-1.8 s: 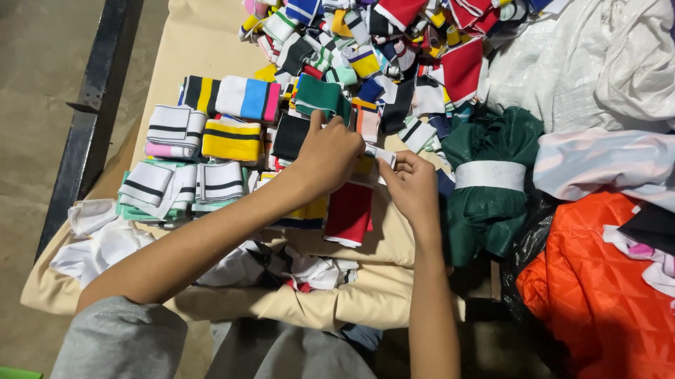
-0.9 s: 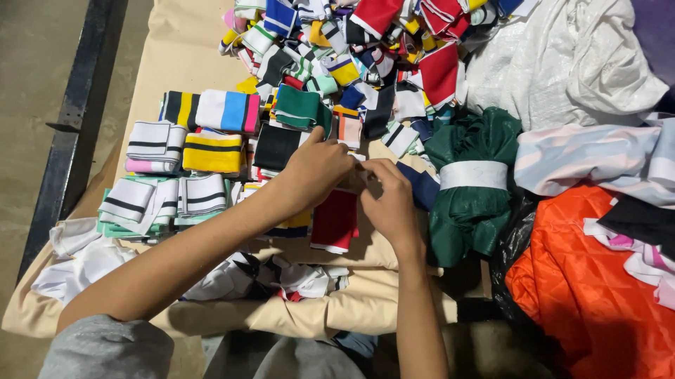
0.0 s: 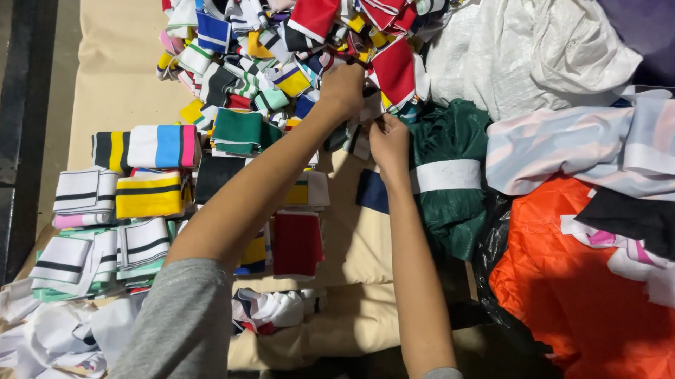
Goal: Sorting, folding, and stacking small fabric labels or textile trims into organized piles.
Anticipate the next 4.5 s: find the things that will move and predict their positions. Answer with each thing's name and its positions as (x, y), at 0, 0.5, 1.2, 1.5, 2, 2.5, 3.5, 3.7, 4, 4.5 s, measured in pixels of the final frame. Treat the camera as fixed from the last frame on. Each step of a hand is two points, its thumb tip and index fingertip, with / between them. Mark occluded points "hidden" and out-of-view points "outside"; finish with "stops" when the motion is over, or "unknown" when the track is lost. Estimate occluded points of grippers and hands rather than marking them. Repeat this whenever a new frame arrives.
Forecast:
black and white fabric trim: (365, 107) (389, 96) (365, 116) (325, 133) (320, 228) (325, 296) (352, 269) (344, 277) (357, 273) (339, 279)
left hand: (357, 95)/(359, 85) (386, 84)/(382, 90) (359, 80)/(360, 109) (303, 73)/(304, 100) (321, 173)/(332, 157) (322, 260)/(342, 257) (343, 275)/(362, 251) (341, 284)/(359, 251) (353, 292)/(371, 285) (331, 259)/(352, 261)
right hand: (373, 121)/(366, 117) (384, 114)/(388, 101) (379, 150)/(378, 148) (357, 196)/(361, 193) (358, 270)/(339, 264) (339, 300)/(321, 292) (341, 262)/(364, 224) (335, 264)/(338, 279) (365, 244)/(368, 237) (338, 295)/(330, 290)

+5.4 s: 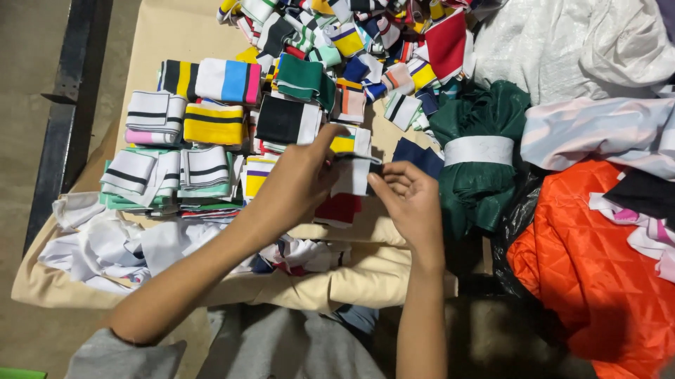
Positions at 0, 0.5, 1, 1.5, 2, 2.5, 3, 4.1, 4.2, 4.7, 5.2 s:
black and white fabric trim: (354, 175) (352, 138) (355, 147) (347, 138) stops
pale pink trim with orange stripe: (398, 79) (398, 79) (398, 79) (403, 80) (415, 76) (428, 70) (422, 108) (256, 224) (242, 220) (180, 247) (156, 256)
left hand: (339, 172)/(349, 136) (327, 123)/(342, 108) (332, 143)/(346, 138) (390, 103)/(388, 96) (402, 66)/(401, 68) (416, 64)/(421, 57) (420, 86)/(426, 85) (253, 226)/(254, 216) (248, 221)/(251, 210) (190, 244)/(200, 230) (172, 251)/(162, 228)
right hand: (369, 177)/(378, 169) (367, 145)/(369, 134) (362, 145)/(362, 141) (398, 106)/(404, 101) (409, 85)/(414, 83) (423, 91)/(424, 78) (404, 108)/(452, 84) (268, 223)/(279, 215) (251, 223)/(257, 213) (198, 244)/(202, 201) (187, 248)/(188, 220)

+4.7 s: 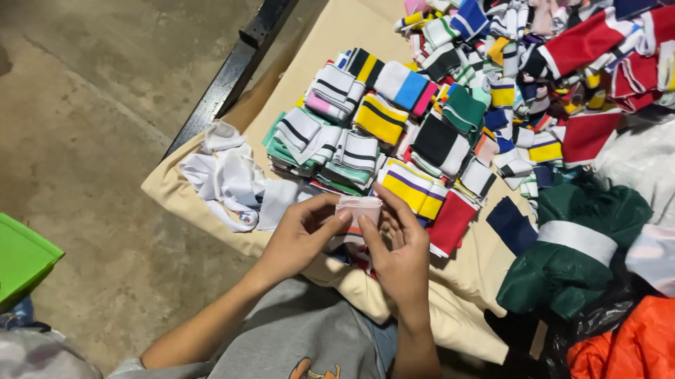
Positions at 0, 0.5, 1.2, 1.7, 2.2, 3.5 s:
pale pink trim with orange stripe: (358, 216) (319, 210) (468, 260) (418, 224) (370, 145) (368, 166)
left hand: (347, 214)/(356, 206) (323, 213)/(322, 190) (441, 257)/(442, 226) (395, 220)/(388, 195) (352, 147)/(354, 128) (356, 165)/(356, 152)
right hand: (362, 218)/(376, 183) (331, 215)/(340, 192) (444, 264)/(450, 255) (408, 230)/(416, 217) (366, 147)/(375, 129) (346, 211)/(354, 163)

